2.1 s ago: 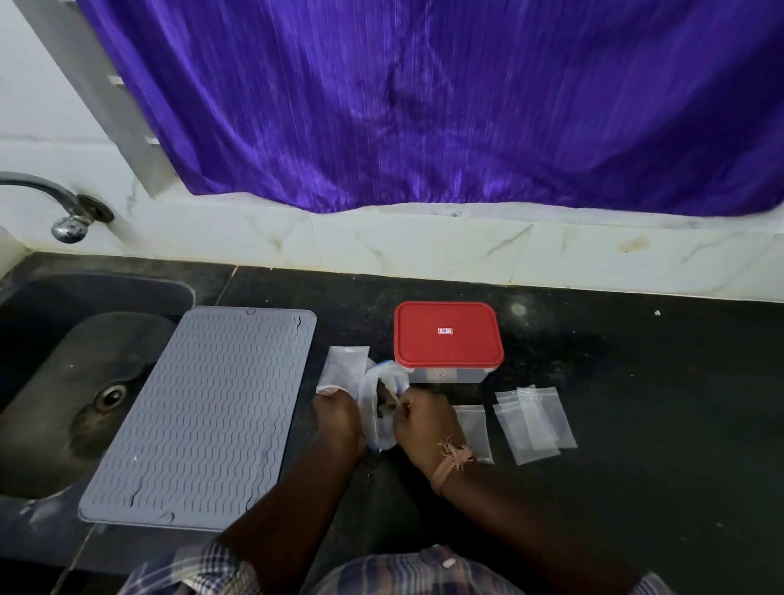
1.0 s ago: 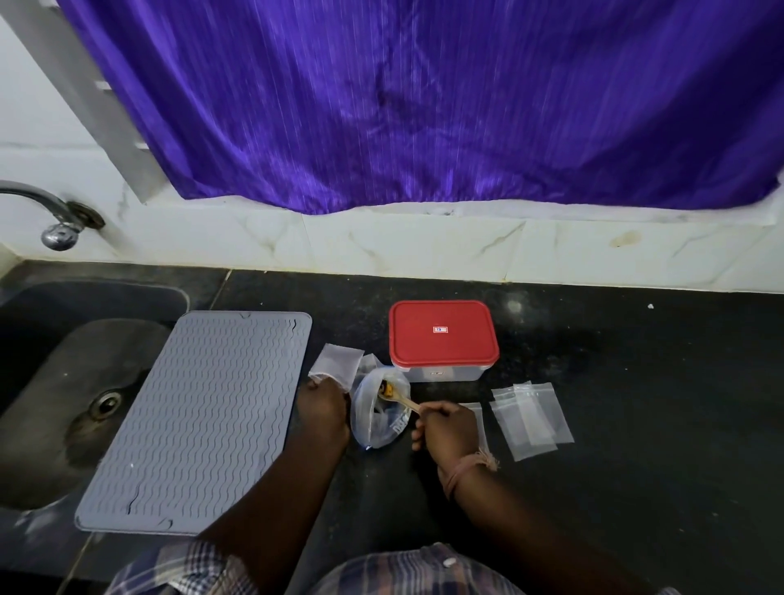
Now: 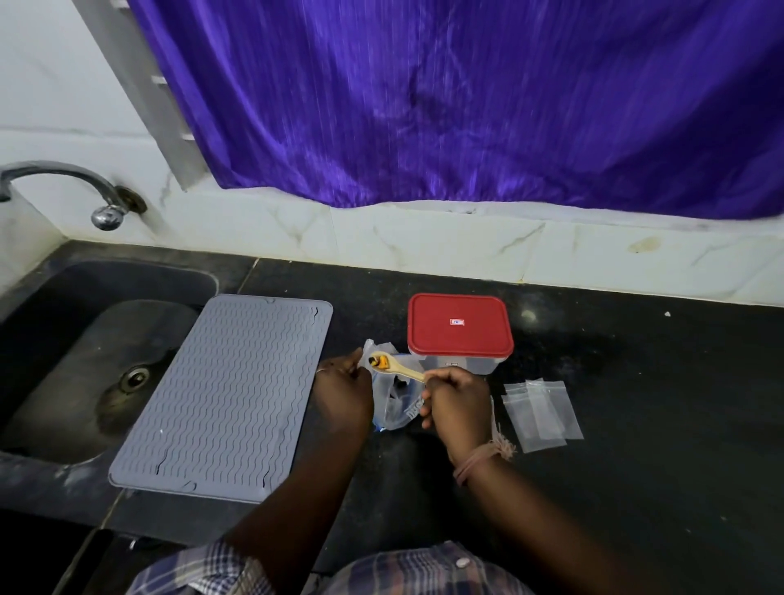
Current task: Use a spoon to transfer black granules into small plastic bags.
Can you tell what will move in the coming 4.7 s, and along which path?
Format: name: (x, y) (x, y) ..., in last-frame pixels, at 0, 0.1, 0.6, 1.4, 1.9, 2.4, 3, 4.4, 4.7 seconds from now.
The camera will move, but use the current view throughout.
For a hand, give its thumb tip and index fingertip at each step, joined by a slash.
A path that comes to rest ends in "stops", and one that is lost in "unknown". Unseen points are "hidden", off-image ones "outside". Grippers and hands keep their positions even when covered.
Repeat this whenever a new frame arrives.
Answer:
small wooden spoon: (402, 371) (401, 372) (378, 361) (422, 389) (390, 365) (389, 369) (411, 378) (377, 361) (381, 349)
small clear zip bag: (372, 356) (374, 353) (371, 355) (377, 357) (344, 338) (344, 354) (347, 352) (369, 352) (361, 350)
plastic pouch of black granules: (397, 395) (397, 395) (397, 395) (397, 395) (379, 363) (380, 369) (390, 375) (379, 385) (379, 385)
left hand: (362, 374)/(365, 359) (367, 374)/(371, 356) (360, 369)/(359, 356) (371, 374)/(369, 370) (334, 353)/(334, 355) (368, 367)/(344, 368) (366, 369)/(339, 362) (361, 363)/(363, 357) (345, 359)/(353, 358)
right hand: (434, 382)/(422, 383) (431, 382)/(419, 383) (397, 414)/(386, 374) (436, 392)/(435, 399) (405, 376)/(400, 379) (400, 376)/(396, 381) (434, 386)/(423, 386) (387, 399)/(379, 383) (401, 369)/(391, 359)

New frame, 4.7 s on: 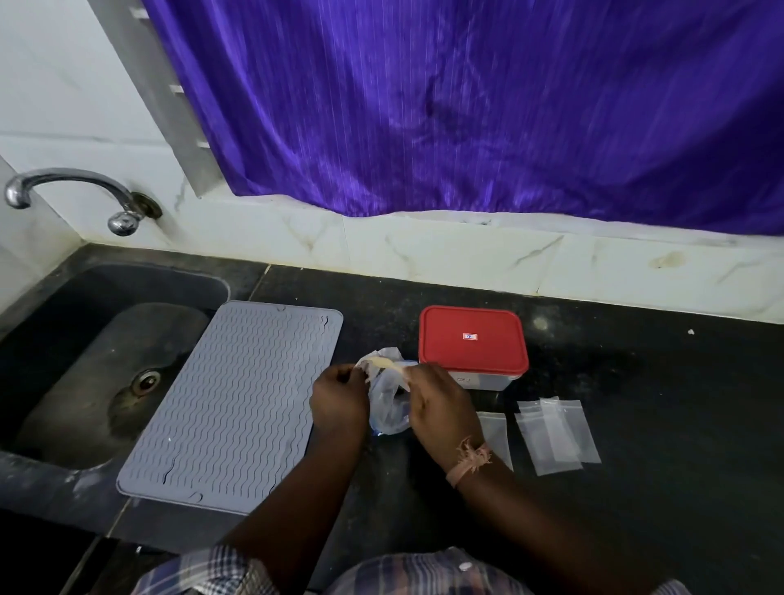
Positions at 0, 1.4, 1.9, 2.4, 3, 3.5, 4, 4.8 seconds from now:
small wooden spoon: (392, 366) (392, 401) (393, 398) (411, 416) (426, 403) (409, 385) (391, 379) (434, 412)
small clear zip bag: (371, 364) (333, 373) (341, 375) (344, 380) (362, 367) (375, 372) (385, 372) (376, 354)
left hand: (355, 373)/(362, 373) (341, 403)/(336, 398) (382, 381)/(358, 390) (352, 416)/(338, 395) (351, 378)/(347, 377) (369, 378)/(370, 376) (377, 378)/(384, 371) (368, 361)/(380, 356)
right hand: (412, 387)/(402, 375) (395, 402)/(398, 403) (397, 412)/(400, 407) (420, 418)/(417, 423) (449, 407)/(442, 408) (431, 385)/(425, 388) (397, 410)/(397, 399) (447, 410)/(450, 414)

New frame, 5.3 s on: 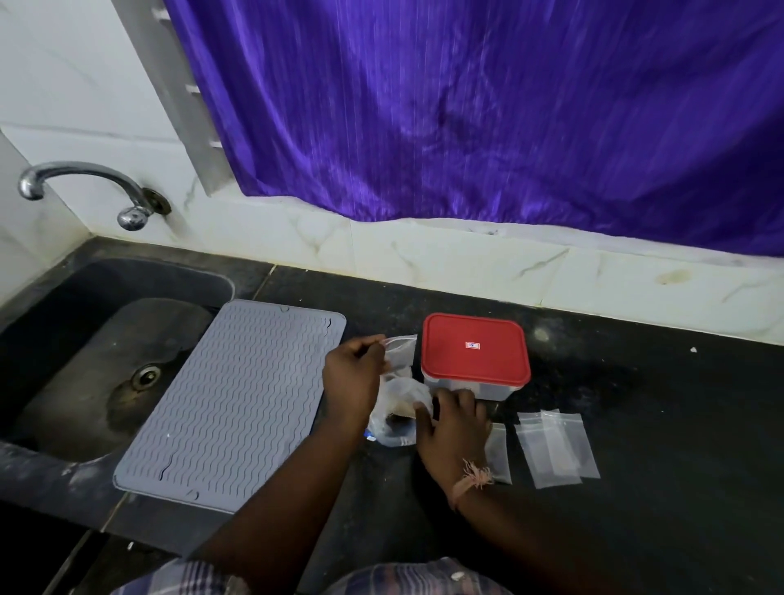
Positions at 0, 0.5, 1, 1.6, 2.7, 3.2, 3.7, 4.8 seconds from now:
small clear zip bag: (397, 355) (438, 369) (466, 396) (500, 430) (497, 445) (500, 446) (502, 462) (502, 462)
small clear zip bag: (548, 454) (548, 454) (548, 454) (548, 454) (548, 454) (548, 454) (547, 452) (486, 442)
left hand: (376, 348)/(385, 340) (433, 329)/(434, 345) (469, 374)/(475, 372) (488, 396)/(489, 409) (495, 458)/(474, 421) (490, 462)/(489, 455) (535, 434)/(537, 439) (491, 444)/(486, 442)
right hand: (419, 409)/(431, 398) (451, 350)/(447, 349) (480, 374)/(467, 366) (521, 415)/(517, 409) (501, 453)/(500, 440) (499, 464)/(503, 453) (583, 447)/(572, 452) (496, 427)/(490, 435)

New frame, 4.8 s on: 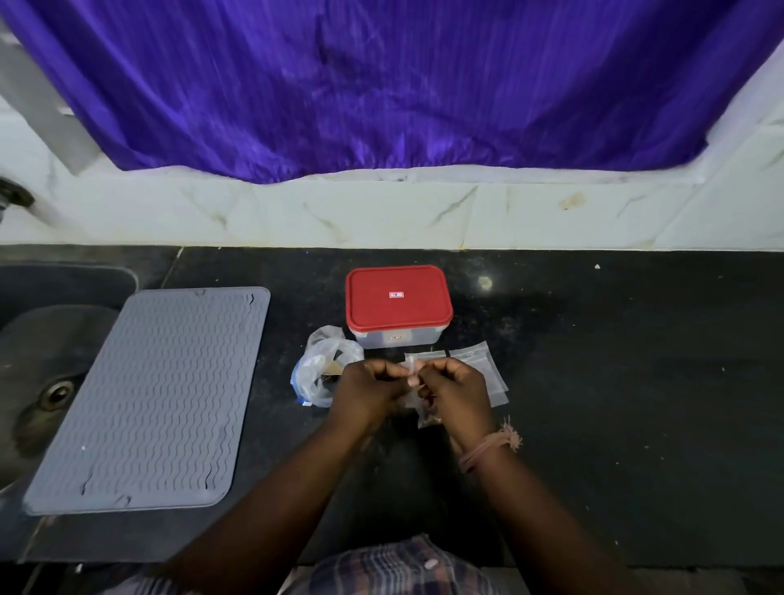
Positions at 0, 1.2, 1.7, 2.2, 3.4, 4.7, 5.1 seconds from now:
small wooden spoon: (337, 369) (353, 375) (344, 366) (337, 371) (333, 385) (357, 387) (370, 374)
small clear zip bag: (415, 383) (283, 346) (246, 343) (237, 321) (262, 363) hidden hidden
plastic pouch of black granules: (325, 369) (331, 370) (319, 363) (319, 377) (309, 391) hidden hidden
left hand: (416, 382)/(412, 382) (276, 368)/(274, 369) (254, 360)/(254, 360) (247, 349)/(235, 343) (278, 395)/(263, 384) unknown
right hand: (420, 366)/(415, 375) (365, 375)/(366, 373) (348, 371)/(347, 364) (332, 381)/(321, 363) (341, 383)/(333, 378) (365, 383)/(359, 388) (388, 369)/(375, 367)

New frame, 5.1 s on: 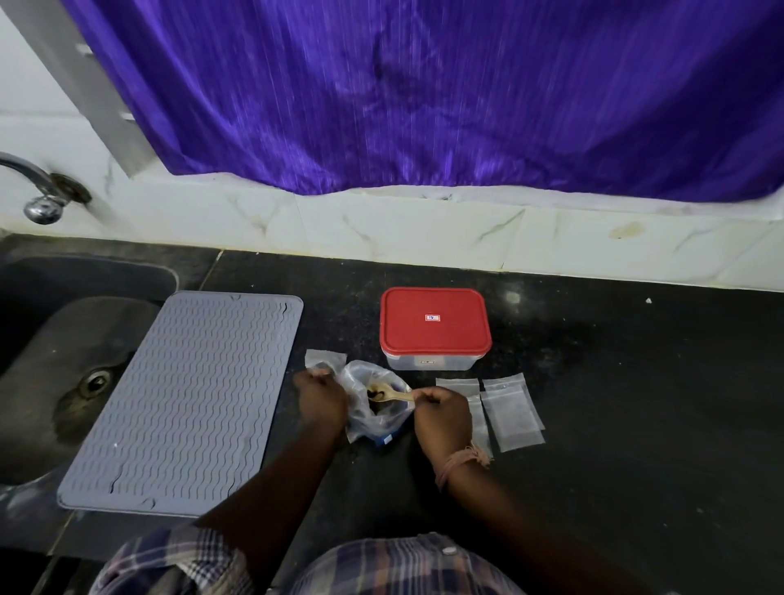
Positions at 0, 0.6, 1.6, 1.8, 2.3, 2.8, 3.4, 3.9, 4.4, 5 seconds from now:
small wooden spoon: (397, 395) (392, 369) (348, 355) (361, 354) (399, 392) (384, 399) (391, 407) (406, 403) (411, 402) (387, 364)
small clear zip bag: hidden (334, 342) (336, 352) (326, 352) (343, 352) (323, 375) (329, 377) (336, 360) (337, 358) (340, 351)
plastic pouch of black granules: hidden (356, 409) (356, 409) (356, 409) (356, 409) (370, 406) (374, 404) (384, 397) stops
right hand: (420, 397)/(406, 394) (421, 371)/(413, 382) (371, 376)/(354, 355) (386, 362)/(374, 351) (418, 395)/(413, 399) (397, 404)/(395, 406) (409, 408)/(398, 405) (426, 408)/(416, 402) (437, 406)/(428, 400) (406, 362)/(398, 368)

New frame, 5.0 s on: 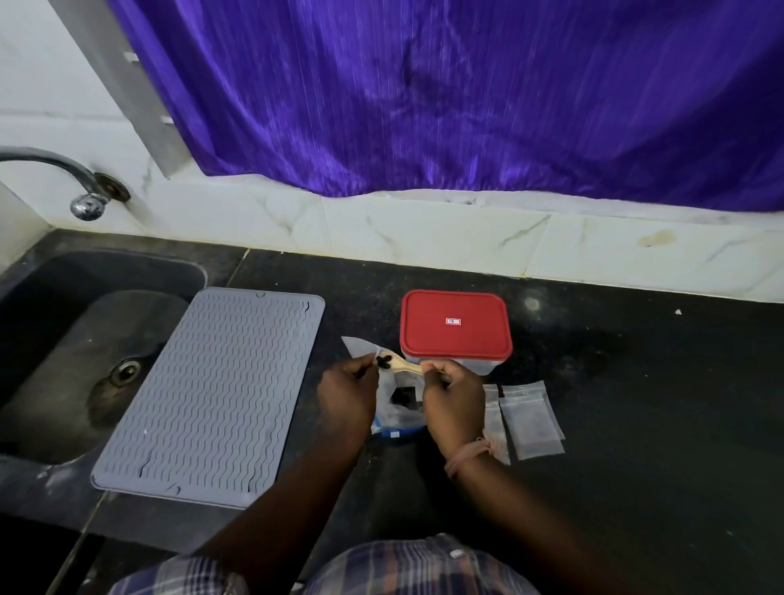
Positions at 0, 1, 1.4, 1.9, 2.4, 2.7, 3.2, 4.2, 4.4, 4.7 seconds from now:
small wooden spoon: (408, 366) (422, 393) (419, 402) (419, 405) (428, 413) (431, 411) (426, 403) (436, 405) (432, 392) (412, 364)
small clear zip bag: (361, 351) (363, 362) (369, 369) (366, 371) (376, 364) (376, 362) (373, 363) (364, 362) (367, 357) (375, 351)
left hand: (372, 363)/(378, 355) (359, 388)/(355, 387) (380, 389)/(368, 380) (371, 395)/(365, 389) (370, 387)/(366, 386) (370, 383)/(368, 381) (373, 375)/(377, 380) (362, 372)/(365, 374) (357, 369)/(360, 370) (365, 365)/(371, 369)
right hand: (426, 364)/(418, 370) (436, 405)/(429, 404) (433, 408)/(426, 412) (434, 411)/(426, 408) (446, 414)/(436, 417) (456, 412)/(447, 413) (441, 406)/(434, 405) (453, 408)/(447, 402) (450, 395)/(444, 388) (432, 363)/(426, 368)

